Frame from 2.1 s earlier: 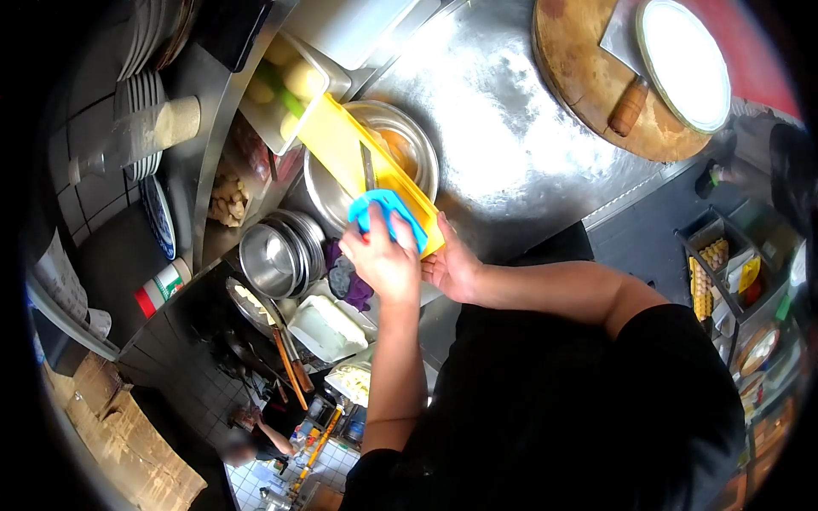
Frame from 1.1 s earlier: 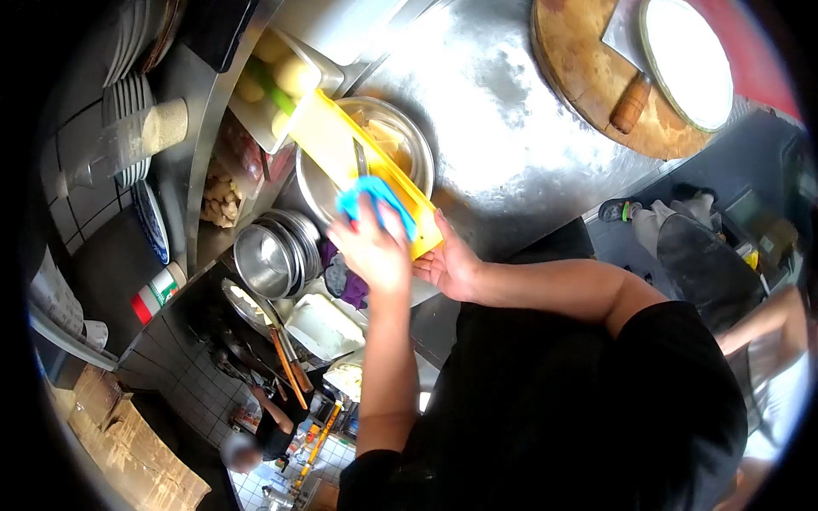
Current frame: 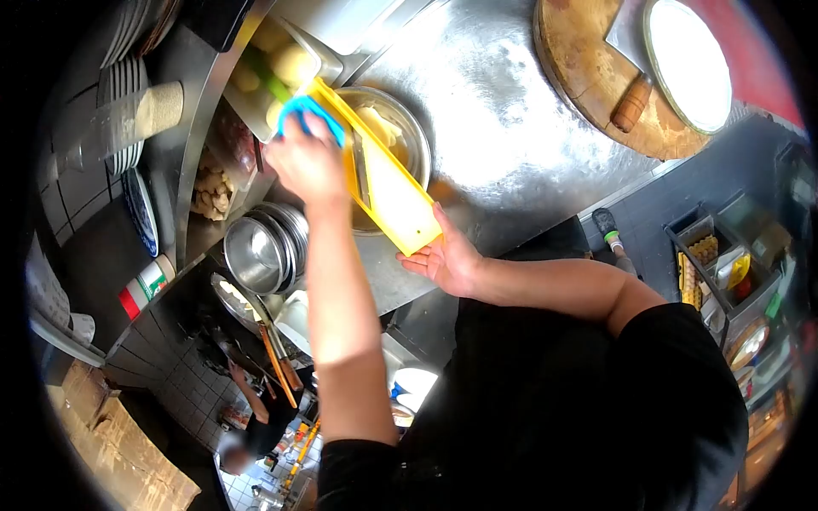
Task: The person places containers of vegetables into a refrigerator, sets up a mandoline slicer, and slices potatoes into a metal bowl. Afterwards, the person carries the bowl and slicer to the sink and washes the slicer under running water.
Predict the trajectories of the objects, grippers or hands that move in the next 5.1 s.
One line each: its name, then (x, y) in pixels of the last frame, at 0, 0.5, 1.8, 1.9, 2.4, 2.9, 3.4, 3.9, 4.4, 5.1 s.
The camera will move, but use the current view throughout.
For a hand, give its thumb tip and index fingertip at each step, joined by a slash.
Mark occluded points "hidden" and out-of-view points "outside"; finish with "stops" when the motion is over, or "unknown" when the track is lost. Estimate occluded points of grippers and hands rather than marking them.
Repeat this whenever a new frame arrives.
yellow mandoline slicer: (366, 170) (366, 171) (360, 155) (365, 161) (366, 167) (367, 168) (368, 168) (369, 168) (368, 165) (362, 152)
blue slicer hand guard: (311, 124) (307, 118) (377, 190) (324, 131) (314, 119) (314, 117) (315, 117) (322, 119) (332, 125) (400, 192)
left hand: (317, 123)/(301, 126) (319, 123)/(306, 129) (371, 176)/(354, 170) (326, 129)/(313, 133) (322, 117)/(306, 122) (321, 117)/(308, 123) (325, 119)/(310, 125) (329, 118)/(315, 126) (339, 126)/(326, 134) (394, 176)/(376, 171)

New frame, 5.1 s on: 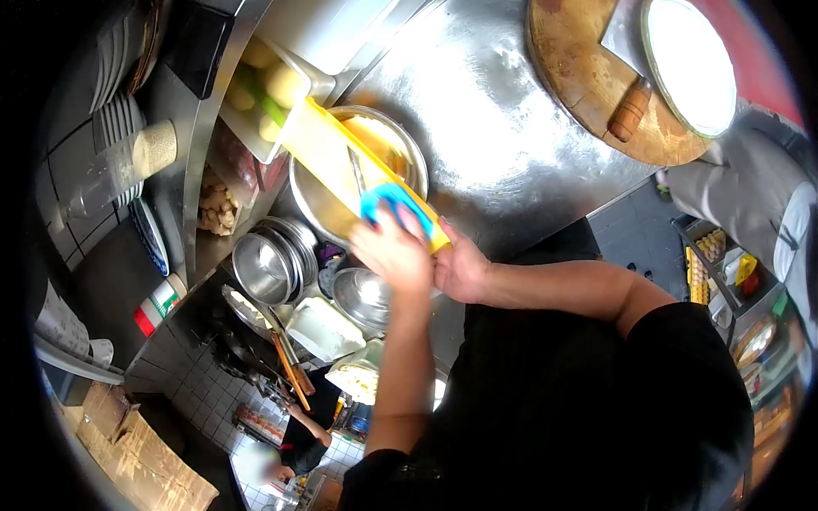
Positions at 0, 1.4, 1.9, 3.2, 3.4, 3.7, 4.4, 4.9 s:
yellow mandoline slicer: (358, 171) (357, 172) (357, 171) (366, 177) (361, 171) (370, 182) (364, 204) (364, 204)
blue slicer hand guard: (396, 212) (396, 216) (395, 214) (351, 167) (393, 205) (307, 139) (373, 346) (397, 367)
leftover potato piece: hidden hidden hidden hidden hidden hidden (372, 94) (369, 172)
left hand: (390, 198)/(372, 193) (391, 200)/(369, 196) (396, 200)/(372, 194) (361, 166)/(340, 164) (396, 194)/(369, 185) (301, 140)/(283, 137) (356, 348)/(358, 335) (386, 370)/(386, 358)
right hand: (442, 218)/(405, 235) (441, 217)/(405, 237) (442, 216)/(405, 236) (451, 211)/(407, 240) (457, 207)/(407, 235) (449, 214)/(409, 243) (325, 197)/(322, 185) (312, 124)/(308, 106)

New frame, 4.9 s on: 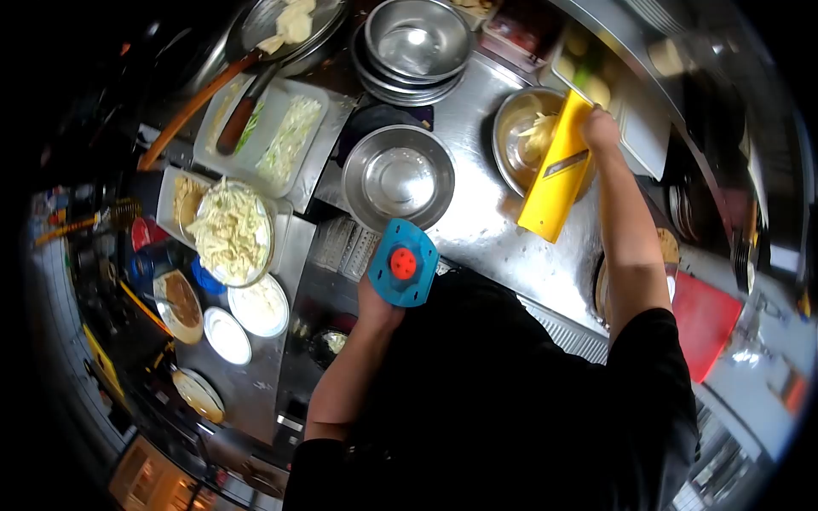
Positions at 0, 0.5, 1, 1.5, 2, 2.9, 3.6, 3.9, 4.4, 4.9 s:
blue slicer hand guard: (403, 263) (418, 295) (431, 305) (425, 281) (419, 273) (576, 169) (578, 210) (587, 210) (589, 197) (588, 200)
leftover potato piece: (514, 144) (451, 158) (368, 247) (308, 319) (308, 319) hidden hidden hidden hidden hidden
whole peeled potato: (565, 66) (565, 66) (565, 66) hidden hidden (600, 176) hidden hidden hidden hidden
left hand: (382, 252)/(396, 242) (398, 288)/(408, 279) (415, 292)/(425, 284) (410, 266)/(419, 263) (403, 263)/(414, 255) (574, 185)/(572, 140) (573, 225)/(588, 197) (590, 220)/(594, 201) (595, 196)/(596, 185) (591, 201)/(596, 188)
right hand: (586, 117)/(594, 113) (437, 236)/(420, 223) (495, 222)/(491, 209) (562, 78)/(566, 62) (543, 75)/(543, 63) (625, 171)/(611, 149) (594, 247)/(566, 244) (558, 237)/(524, 221) (560, 238)/(529, 221) (564, 240)/(533, 221)

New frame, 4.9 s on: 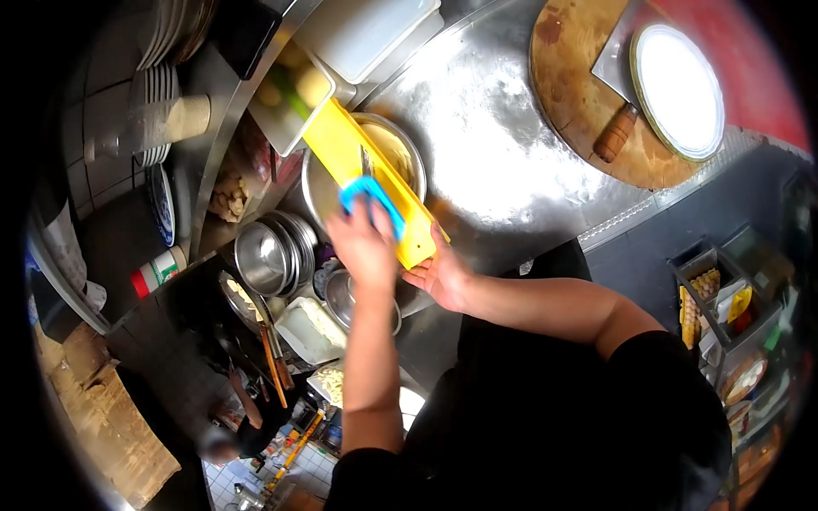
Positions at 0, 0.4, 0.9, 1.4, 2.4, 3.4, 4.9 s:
blue slicer hand guard: (372, 208) (341, 152) (341, 161) (351, 176) (306, 162) (374, 320) (460, 214)
whole peeled potato: hidden hidden hidden hidden (327, 169) (361, 323) hidden
left hand: (377, 201)/(364, 189) (348, 155)/(336, 151) (348, 164)/(337, 162) (356, 175)/(344, 171) (293, 165)/(291, 162) (345, 338)/(341, 319) (419, 282)/(370, 266)
right hand: (437, 224)/(410, 237) (437, 225)/(414, 241) (437, 225)/(412, 238) (438, 225)/(413, 238) (429, 240)/(423, 258) (356, 319)/(347, 283) (451, 237)/(444, 208)

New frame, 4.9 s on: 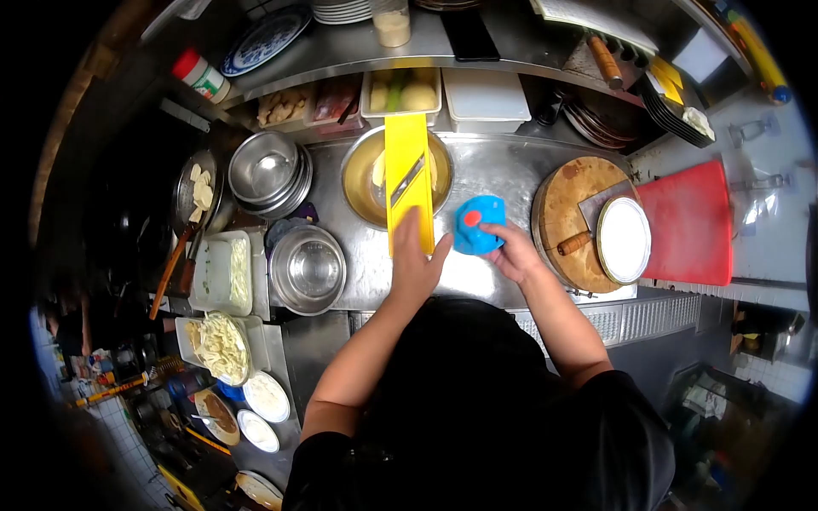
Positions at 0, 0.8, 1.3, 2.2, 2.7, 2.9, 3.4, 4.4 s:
yellow mandoline slicer: (409, 183) (364, 198) (380, 207) (393, 207) (388, 216) (396, 205) (422, 219) (431, 246)
blue slicer hand guard: (479, 225) (502, 187) (502, 169) (685, 104) (676, 103) stops
metal bowl with potato slices: (396, 178) (396, 178) (396, 178) (396, 178) (396, 178) (397, 180) (404, 211) (427, 224)
white round plate: (624, 239) (624, 239) (624, 239) (624, 239) (624, 239) (624, 239) (624, 239) (594, 222)
left hand: (447, 239)/(414, 211) (370, 257)/(353, 232) (373, 259)/(369, 238) (392, 267)/(379, 242) (403, 268)/(373, 248) (418, 246)/(375, 230) (511, 223)/(504, 205) (541, 258)/(541, 242)
right hand: (483, 225)/(477, 214) (507, 195)/(507, 185) (512, 185)/(513, 171) (701, 117)/(703, 120) (481, 193)/(480, 192) (438, 202)/(434, 204) (448, 235)/(444, 233) (464, 261)/(458, 254)

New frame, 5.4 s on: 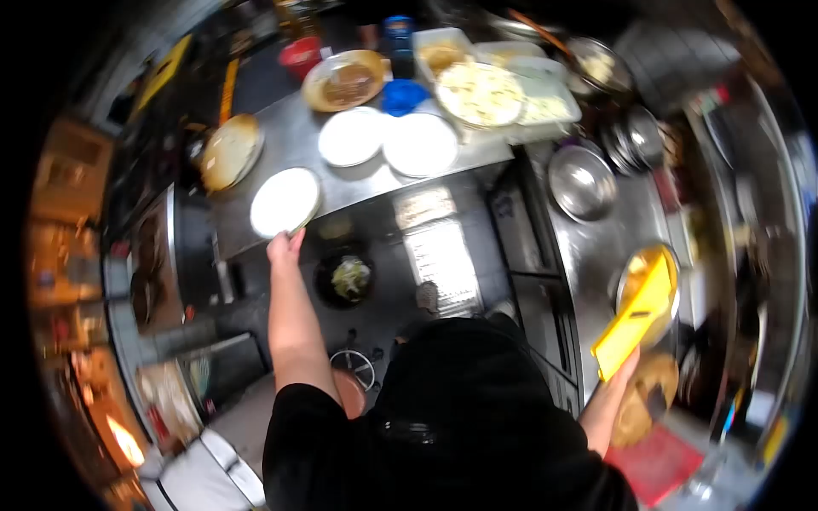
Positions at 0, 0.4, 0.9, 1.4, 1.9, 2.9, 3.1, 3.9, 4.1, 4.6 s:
yellow mandoline slicer: (636, 316) (623, 277) (453, 205) (240, 274) (190, 290) (148, 202) (147, 190) (189, 76) (194, 63) (207, 28)
metal bowl with potato slices: (647, 298) (625, 240) (434, 166) (234, 242) (184, 270) (149, 187) (150, 173) (198, 62) (202, 51) (216, 20)
left hand: (282, 231)/(281, 228) (311, 255)/(318, 260) (387, 431)/(388, 432) (300, 413)/(301, 413) (229, 390)/(228, 386) (150, 296)/(151, 293) (138, 273)/(138, 268) (149, 127)/(150, 118) (160, 92)/(159, 79) (177, 47)/(181, 40)
right hand: (634, 332)/(626, 320) (632, 301)/(617, 291) (482, 212)/(469, 215) (253, 275)/(251, 280) (193, 281)/(196, 282) (153, 198)/(154, 197) (149, 186)/(152, 186) (191, 77)/(195, 77) (195, 64)/(201, 62) (208, 30)/(210, 29)

